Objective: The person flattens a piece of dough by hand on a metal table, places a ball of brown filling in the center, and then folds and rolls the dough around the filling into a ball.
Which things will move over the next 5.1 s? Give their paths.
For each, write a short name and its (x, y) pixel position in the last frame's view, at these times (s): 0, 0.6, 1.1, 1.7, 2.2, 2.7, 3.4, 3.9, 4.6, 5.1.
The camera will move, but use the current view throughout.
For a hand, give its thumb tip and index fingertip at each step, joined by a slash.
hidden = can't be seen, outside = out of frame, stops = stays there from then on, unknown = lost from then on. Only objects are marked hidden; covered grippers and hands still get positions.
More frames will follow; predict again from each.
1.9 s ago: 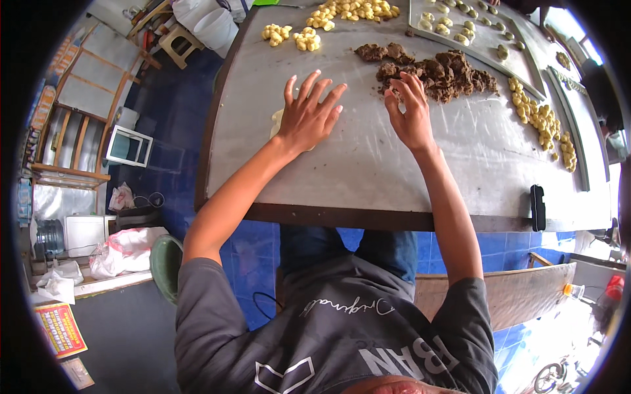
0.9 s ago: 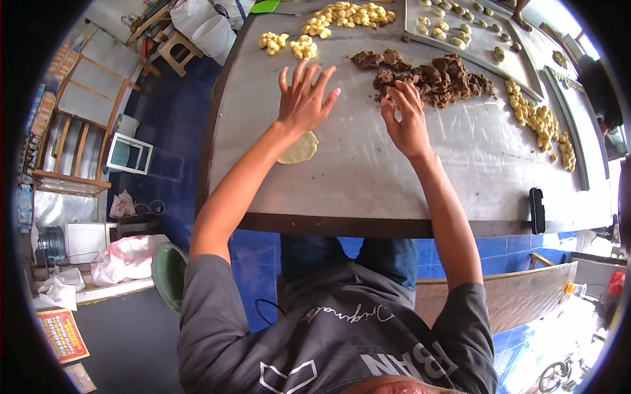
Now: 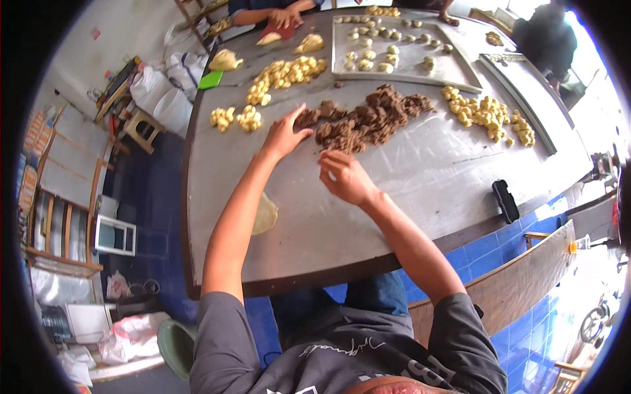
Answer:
ball of brown filling: (305, 119) (304, 123) (279, 162) (288, 168) (280, 174) hidden hidden (313, 191) (305, 194) (299, 196)
left hand: (312, 128)/(305, 103) (296, 129)/(298, 121) (292, 164)/(296, 156) (285, 177)/(294, 164) (279, 183)/(288, 167) (298, 182)/(302, 170) (316, 192)/(323, 178) (310, 194)/(315, 186) (311, 199)/(313, 182) (250, 183)/(247, 166)
right hand: (325, 173)/(326, 169) (326, 173)/(324, 168) (330, 168)/(327, 164) (335, 167)/(329, 158) (336, 167)/(327, 157) (328, 174)/(323, 167) (330, 171)/(330, 165) (332, 170)/(326, 162) (330, 172)/(322, 161) (297, 185)/(300, 166)

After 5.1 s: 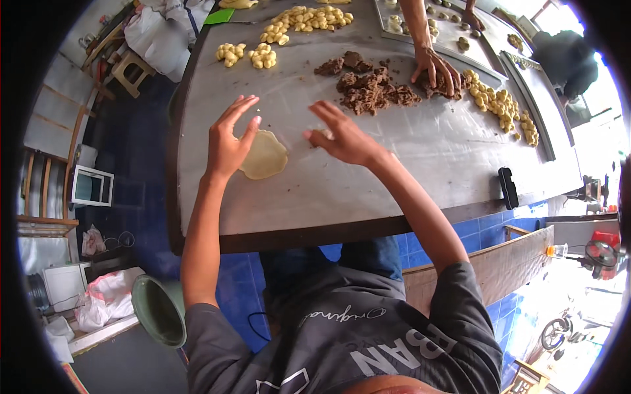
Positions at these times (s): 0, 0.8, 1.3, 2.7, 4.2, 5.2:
ball of brown filling: (314, 141) (329, 139) (326, 144) (338, 151) (346, 157) (347, 159)
left hand: (263, 118)/(262, 99) (249, 109)/(253, 98) (251, 113)/(255, 102) (258, 118)/(260, 105) (271, 118)/(269, 101) (270, 122)/(270, 105)
right hand: (316, 128)/(319, 109) (335, 145)/(327, 133) (335, 155)/(332, 152) (348, 172)/(334, 153) (349, 173)/(333, 147) (351, 170)/(343, 156)

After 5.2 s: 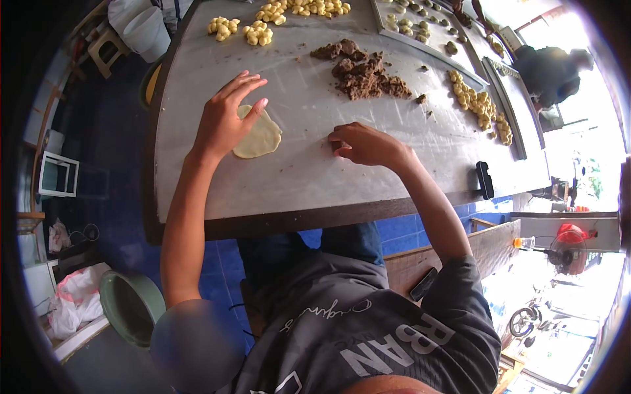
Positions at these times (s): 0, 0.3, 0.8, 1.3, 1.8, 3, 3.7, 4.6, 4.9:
ball of brown filling: (336, 144) (337, 144) (337, 141) (362, 145) (364, 144) (381, 125) (411, 93) (386, 123) (380, 122)
right hand: (339, 155)/(330, 140) (340, 153)/(330, 140) (340, 153)/(330, 125) (367, 152)/(358, 118) (368, 165)/(357, 136) (379, 131)/(377, 120) (405, 97)/(401, 91) (379, 132)/(378, 110) (378, 135)/(372, 119)

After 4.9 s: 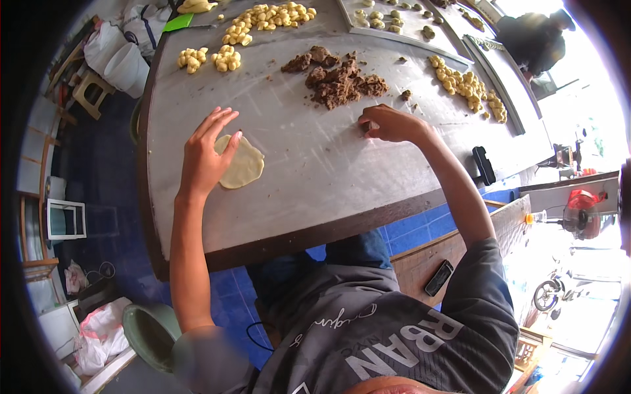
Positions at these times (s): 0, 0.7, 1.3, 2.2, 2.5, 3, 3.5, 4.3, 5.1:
ball of brown filling: (367, 125) (370, 126) (375, 126) (239, 161) (238, 162) (238, 160) (238, 161) (238, 160) (242, 166)
left hand: (238, 132)/(237, 113) (238, 132)/(237, 113) (231, 127)/(230, 107) (188, 134)/(186, 119) (191, 139)/(189, 124) (208, 148)/(207, 138) (218, 145)/(216, 142) (222, 149)/(219, 132) (231, 159)/(225, 132)
right hand: (366, 140)/(358, 124) (365, 136)/(358, 116) (369, 133)/(362, 122) (242, 177)/(229, 142) (239, 184)/(233, 144) (239, 167)/(243, 123) (245, 141)/(245, 119) (239, 154)/(235, 151) (254, 198)/(245, 151)

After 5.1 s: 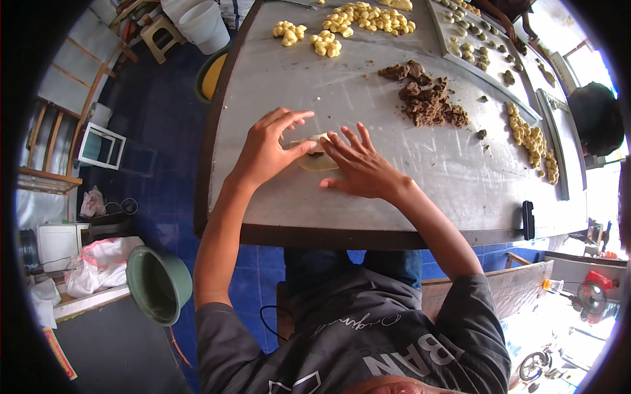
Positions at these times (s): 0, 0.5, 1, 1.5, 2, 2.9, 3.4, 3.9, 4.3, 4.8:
flat round piece of pale dough: (317, 155) (315, 153) (319, 153) (325, 137) (315, 128) (313, 125) (320, 119) (329, 116) (324, 120) (320, 127)
left hand: (312, 142)/(313, 115) (320, 156)/(312, 140) (317, 160)/(321, 142) (325, 147)/(331, 121) (319, 133)/(317, 110) (321, 135)/(313, 107) (340, 156)/(330, 105) (345, 157)/(338, 106) (321, 132)/(322, 116) (319, 132)/(322, 119)
right hand: (321, 187)/(323, 139) (334, 159)/(342, 119) (323, 173)/(322, 135) (329, 153)/(323, 126) (323, 145)/(324, 122) (321, 138)/(317, 121) (344, 116)/(339, 112) (348, 114)/(345, 109) (347, 116)/(343, 111) (343, 119)/(332, 115)

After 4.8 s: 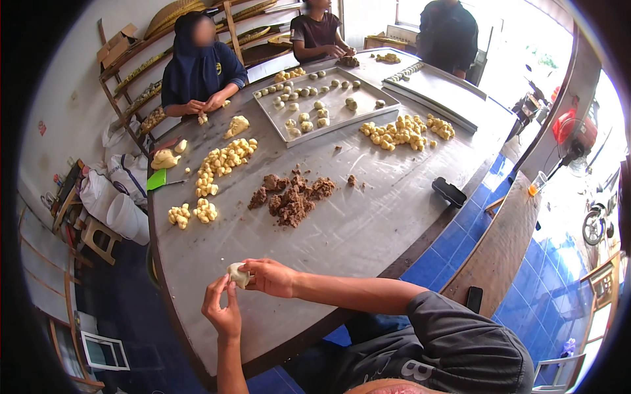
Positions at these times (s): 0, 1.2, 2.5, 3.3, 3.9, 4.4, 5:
flat round piece of pale dough: (239, 275) (231, 283) (238, 273) (238, 268) (242, 283) (249, 286) (239, 282)
left hand: (232, 284)/(227, 276) (239, 289)/(225, 269) (233, 281)/(227, 265) (237, 285)/(221, 264) (242, 281)/(243, 273) (249, 283)/(250, 277) (235, 279)/(240, 274)
right hand: (241, 265)/(234, 266) (237, 269)/(227, 281) (246, 267)/(238, 269) (244, 264)/(235, 264) (249, 285)/(241, 282) (261, 280)/(263, 279) (255, 292)/(248, 289)

